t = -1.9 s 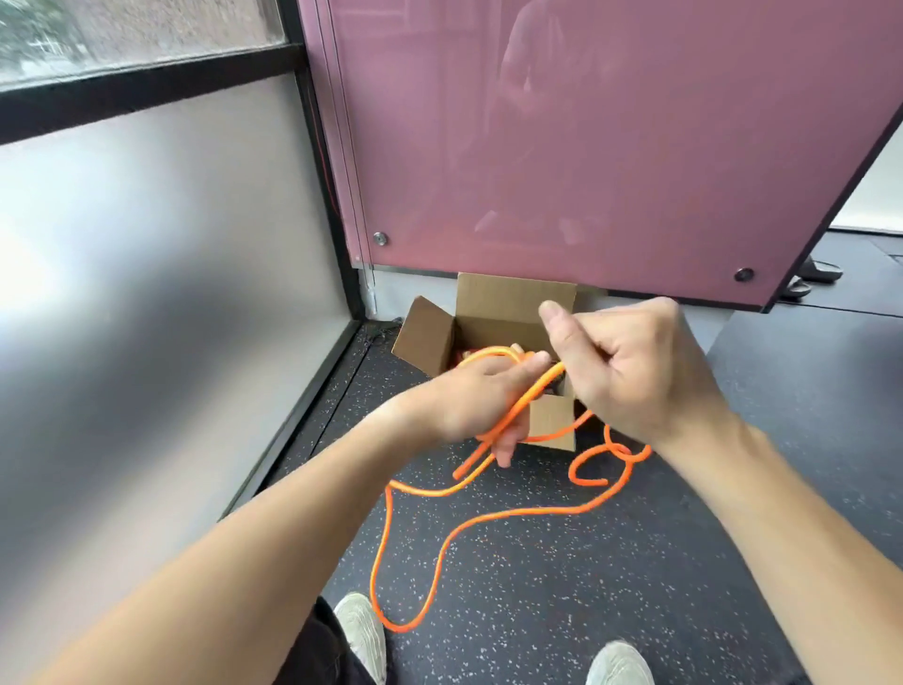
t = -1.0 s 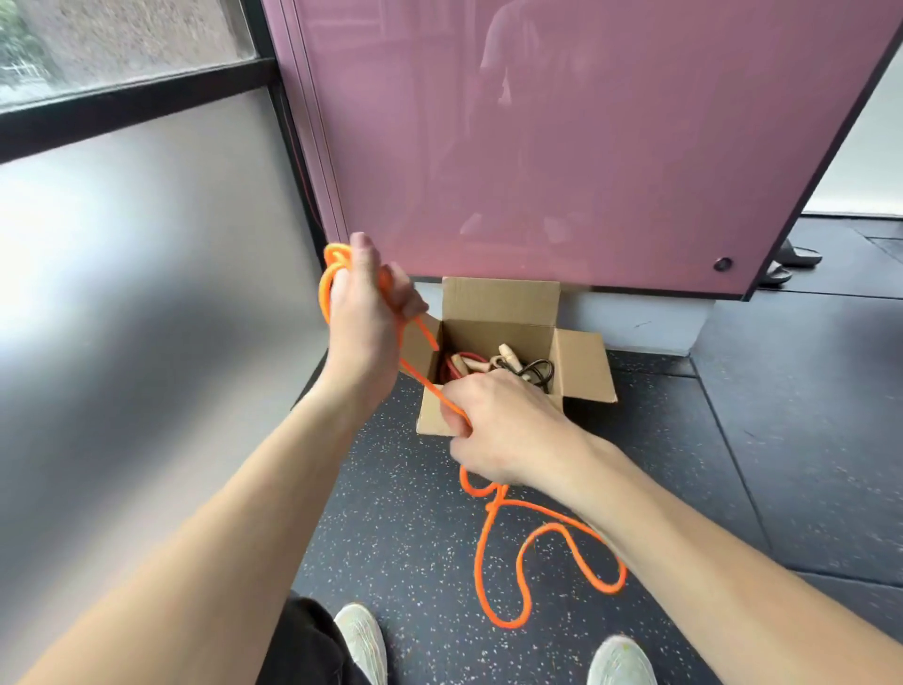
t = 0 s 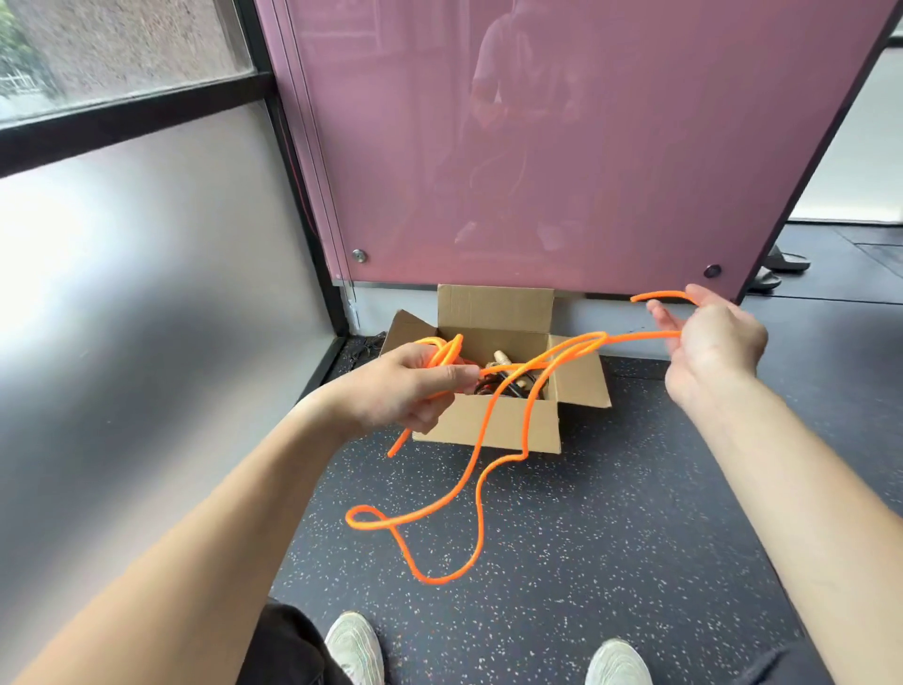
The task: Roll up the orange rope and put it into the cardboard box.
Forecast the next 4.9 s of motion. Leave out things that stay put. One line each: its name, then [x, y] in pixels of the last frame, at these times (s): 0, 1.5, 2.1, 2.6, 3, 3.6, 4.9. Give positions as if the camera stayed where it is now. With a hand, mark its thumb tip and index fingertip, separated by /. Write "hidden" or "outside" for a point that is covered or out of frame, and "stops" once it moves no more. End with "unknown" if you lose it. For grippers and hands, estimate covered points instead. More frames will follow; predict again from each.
orange rope: [487, 374] [428, 382] [437, 394] [448, 317] [449, 378] [327, 309] [463, 361]
left hand: [477, 372]/[459, 393] [372, 310]/[379, 336] [430, 327]/[417, 351] [415, 317]/[413, 338] [475, 324]/[462, 374] [390, 299]/[408, 317] [459, 275]/[474, 301]
right hand: [699, 322]/[691, 289] [617, 288]/[646, 326] [479, 380]/[476, 352] [479, 346]/[488, 371] [503, 302]/[515, 341] [418, 402]/[435, 416] [492, 328]/[493, 359]

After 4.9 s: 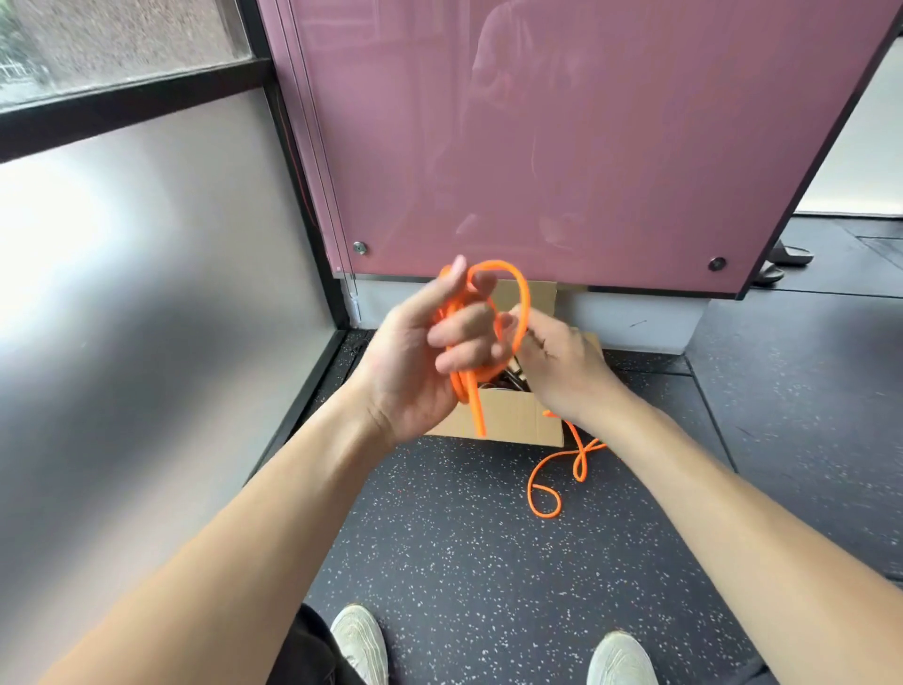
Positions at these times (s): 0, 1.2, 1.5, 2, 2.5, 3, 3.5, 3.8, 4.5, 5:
orange rope: [473, 353] [404, 337] [483, 333] [417, 335] [470, 340] [443, 365] [508, 382] [466, 324] [426, 293] [469, 371]
left hand: [470, 265]/[486, 292] [452, 320]/[452, 378] [457, 266]/[500, 325] [473, 330]/[454, 376] [442, 261]/[472, 288] [506, 360]/[468, 412] [545, 394]/[481, 410] [428, 239]/[436, 306] [480, 285]/[455, 325] [506, 312]/[504, 367]
right hand: [500, 321]/[502, 351] [487, 388]/[498, 391] [534, 368]/[535, 370] [493, 389]/[503, 390] [515, 406]/[525, 410] [511, 397]/[498, 387] [526, 325]/[525, 324] [472, 377]/[482, 371] [460, 370]/[474, 375] [478, 315]/[487, 339]

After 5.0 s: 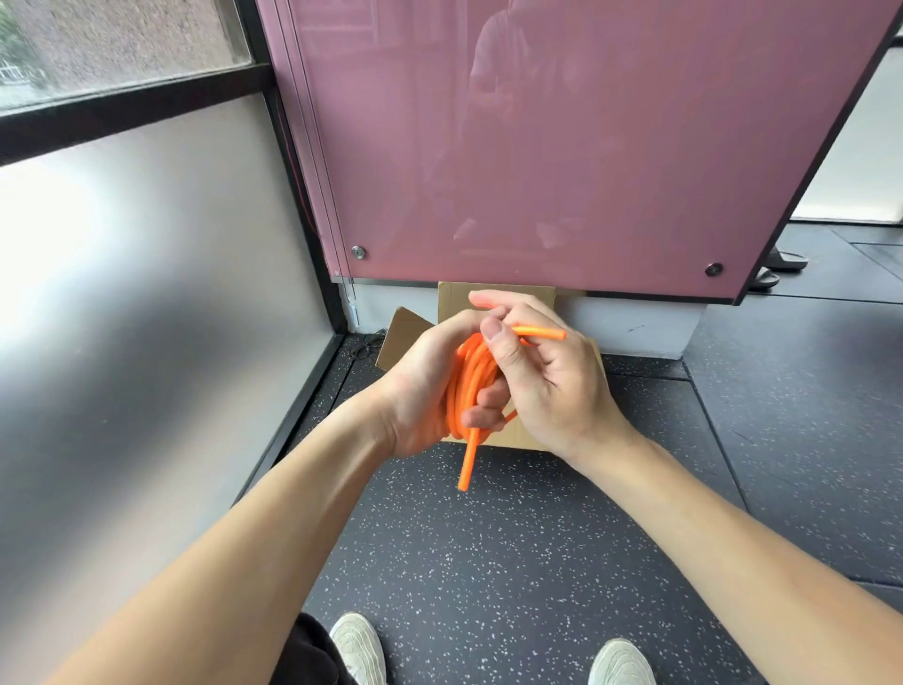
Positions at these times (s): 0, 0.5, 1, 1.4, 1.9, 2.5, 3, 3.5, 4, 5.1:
orange rope: [473, 379] [500, 392] [495, 357] [487, 353] [490, 332] [494, 351] [495, 342] [482, 351] [491, 341] [509, 337]
left hand: [510, 319]/[507, 374] [532, 394]/[509, 396] [509, 311]/[507, 366] [506, 310]/[486, 331] [503, 307]/[466, 324] [514, 325]/[504, 307] [498, 290]/[495, 310] [479, 294]/[484, 319] [504, 299]/[489, 307] [496, 279]/[504, 296]
right hand: [482, 323]/[490, 347] [527, 296]/[547, 318] [503, 351]/[496, 345] [529, 289]/[472, 350] [515, 333]/[477, 300] [523, 349]/[489, 329] [517, 350]/[502, 291] [519, 347]/[504, 312] [503, 348]/[530, 364] [568, 277]/[546, 310]

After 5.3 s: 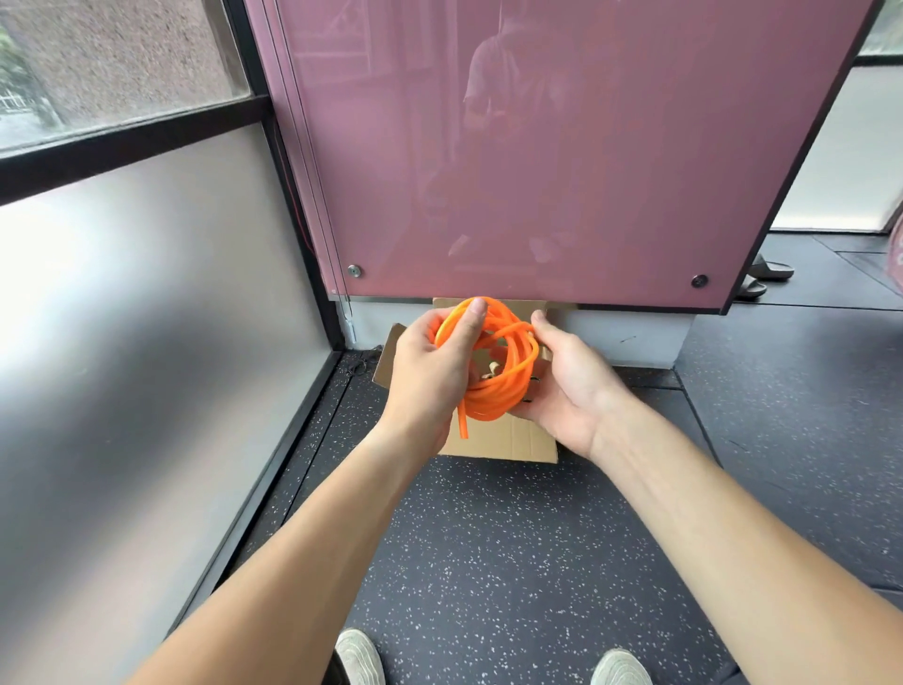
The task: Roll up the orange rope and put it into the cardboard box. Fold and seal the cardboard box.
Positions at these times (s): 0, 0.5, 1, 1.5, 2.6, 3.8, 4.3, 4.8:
orange rope: [490, 357] [497, 367] [471, 359] [494, 363] [513, 398] [505, 389] stops
left hand: [478, 303]/[484, 327] [475, 313]/[487, 324] [456, 307]/[461, 321] [485, 364]/[492, 337] [509, 408]/[515, 405] [426, 384]/[428, 383] [402, 402]/[393, 406] [425, 417]/[399, 401]
right hand: [529, 314]/[489, 338] [517, 315]/[493, 341] [515, 301]/[502, 301] [486, 380]/[499, 368] [529, 412]/[517, 403] [524, 392]/[512, 367] [566, 416]/[563, 417] [553, 420]/[559, 417]

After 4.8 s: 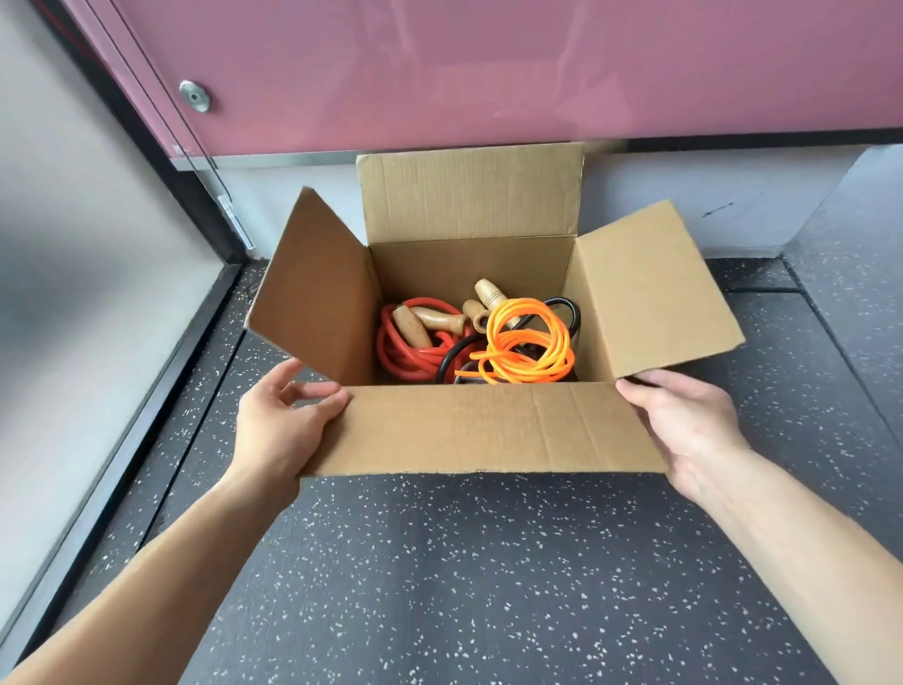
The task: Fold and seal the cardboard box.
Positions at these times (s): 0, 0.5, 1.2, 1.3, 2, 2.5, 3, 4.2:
cardboard box: [477, 328] [475, 440] [469, 439] [468, 439] [471, 411] [470, 410] [467, 417] [468, 436]
left hand: [349, 394]/[298, 361] [334, 522]/[323, 498] [307, 575]/[356, 497] [316, 561]/[350, 502] [400, 427]/[355, 286] [400, 415]/[320, 284] [409, 413]/[406, 366] [364, 506]/[360, 442]
right hand: [615, 386]/[627, 377] [633, 524]/[653, 502] [656, 551]/[585, 443] [615, 539]/[574, 458] [561, 441]/[603, 300] [523, 417]/[601, 254] [477, 431]/[480, 366] [601, 532]/[609, 465]

